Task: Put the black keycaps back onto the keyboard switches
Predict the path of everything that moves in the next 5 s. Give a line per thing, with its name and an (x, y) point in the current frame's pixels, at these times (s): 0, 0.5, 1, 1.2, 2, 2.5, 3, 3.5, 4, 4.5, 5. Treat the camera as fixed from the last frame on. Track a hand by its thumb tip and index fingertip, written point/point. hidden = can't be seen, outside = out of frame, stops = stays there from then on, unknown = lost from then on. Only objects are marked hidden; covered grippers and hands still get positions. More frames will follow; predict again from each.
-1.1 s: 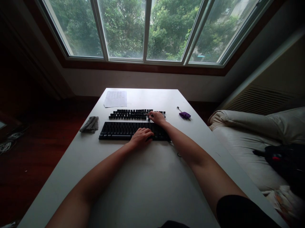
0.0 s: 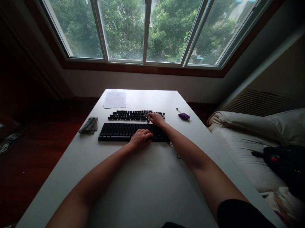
wire keycap puller with black handle: (152, 116) (152, 110) (161, 119) (163, 119) (162, 124) (169, 124) (170, 128) (170, 127) (164, 127) (160, 127) (159, 129)
left hand: (151, 140)/(153, 137) (151, 141)/(154, 138) (152, 141)/(153, 138) (152, 140)/(154, 138) (152, 141)/(153, 137) (151, 140)/(153, 138) (152, 141)/(154, 138) (151, 140)/(153, 137) (150, 135)/(151, 130) stops
right hand: (148, 117)/(148, 117) (150, 110)/(147, 114) (160, 123)/(159, 123) (162, 123)/(161, 123) (162, 127)/(161, 128) (168, 124)/(168, 126) (173, 126)/(171, 128) (173, 124)/(171, 126) (166, 124)/(164, 127) (163, 125)/(161, 127) (162, 128)/(161, 127)

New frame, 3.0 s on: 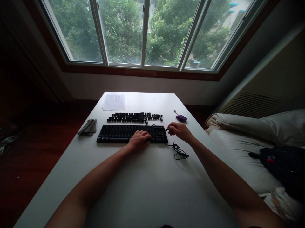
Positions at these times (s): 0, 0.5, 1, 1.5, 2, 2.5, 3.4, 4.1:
wire keycap puller with black handle: (167, 129) (167, 128) (161, 129) (157, 129) (156, 130) stops
left hand: (149, 142)/(151, 139) (149, 141)/(151, 138) (148, 137)/(149, 132) (147, 136)/(149, 133) (148, 137)/(149, 134) (148, 136)/(149, 133) (148, 136)/(149, 134) (148, 137)/(150, 131)
right hand: (170, 127)/(168, 129) (170, 125)/(168, 128) (163, 126)/(161, 128) (160, 126)/(158, 129) (159, 129)/(158, 128) (157, 130)/(156, 130) (158, 130)/(156, 130) (159, 129)/(158, 130)

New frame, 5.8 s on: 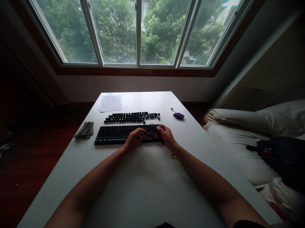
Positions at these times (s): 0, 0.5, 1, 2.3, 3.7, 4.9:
wire keycap puller with black handle: (153, 132) (155, 132) (154, 132) (151, 134) (150, 118) (150, 118)
black keycap: (146, 134) (145, 133) (145, 133) (147, 135) (145, 118) (145, 118)
right hand: (157, 127)/(158, 130) (158, 130)/(156, 130) (155, 131)/(153, 132) (149, 138)/(149, 135) (146, 120)/(146, 117) (146, 121)/(146, 118)

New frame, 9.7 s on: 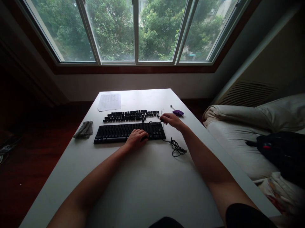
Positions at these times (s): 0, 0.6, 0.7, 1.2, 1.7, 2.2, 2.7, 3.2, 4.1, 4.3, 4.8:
wire keycap puller with black handle: (162, 117) (161, 120) (160, 120) (162, 122) (161, 124) (164, 124) (161, 123) (151, 126) (151, 128) (151, 128) (156, 127)
left hand: (147, 139)/(148, 137) (147, 140)/(149, 137) (147, 139)/(149, 136) (146, 139)/(149, 137) (147, 139)/(148, 137) (146, 139)/(148, 137) (146, 138)/(148, 134) (145, 136)/(146, 132) stops
right hand: (161, 118)/(161, 120) (160, 118)/(160, 119) (159, 120)/(160, 121) (162, 127)/(161, 126) (163, 126)/(159, 126) (167, 124)/(166, 123) (165, 122)/(163, 120) (154, 124)/(153, 123) (153, 122)/(154, 124) stops

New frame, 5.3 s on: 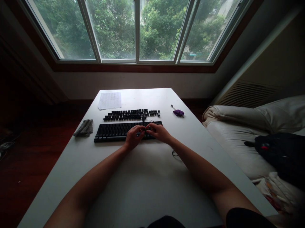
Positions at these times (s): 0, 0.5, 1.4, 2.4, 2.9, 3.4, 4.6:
wire keycap puller with black handle: (151, 129) (152, 122) (152, 115) (152, 115) (150, 115) (144, 114) (113, 115)
black keycap: (146, 129) (148, 122) (148, 116) (147, 116) (145, 116) hidden hidden
left hand: (144, 132)/(145, 129) (144, 133)/(145, 128) (146, 138)/(146, 136) (145, 138)/(146, 136) (145, 138)/(146, 135) (134, 130)/(135, 127) (101, 133)/(104, 128)
right hand: (148, 132)/(147, 130) (149, 125)/(149, 122) (149, 119)/(149, 117) (147, 117)/(148, 115) (146, 118)/(147, 115) (145, 114)/(142, 115) (113, 120)/(112, 118)

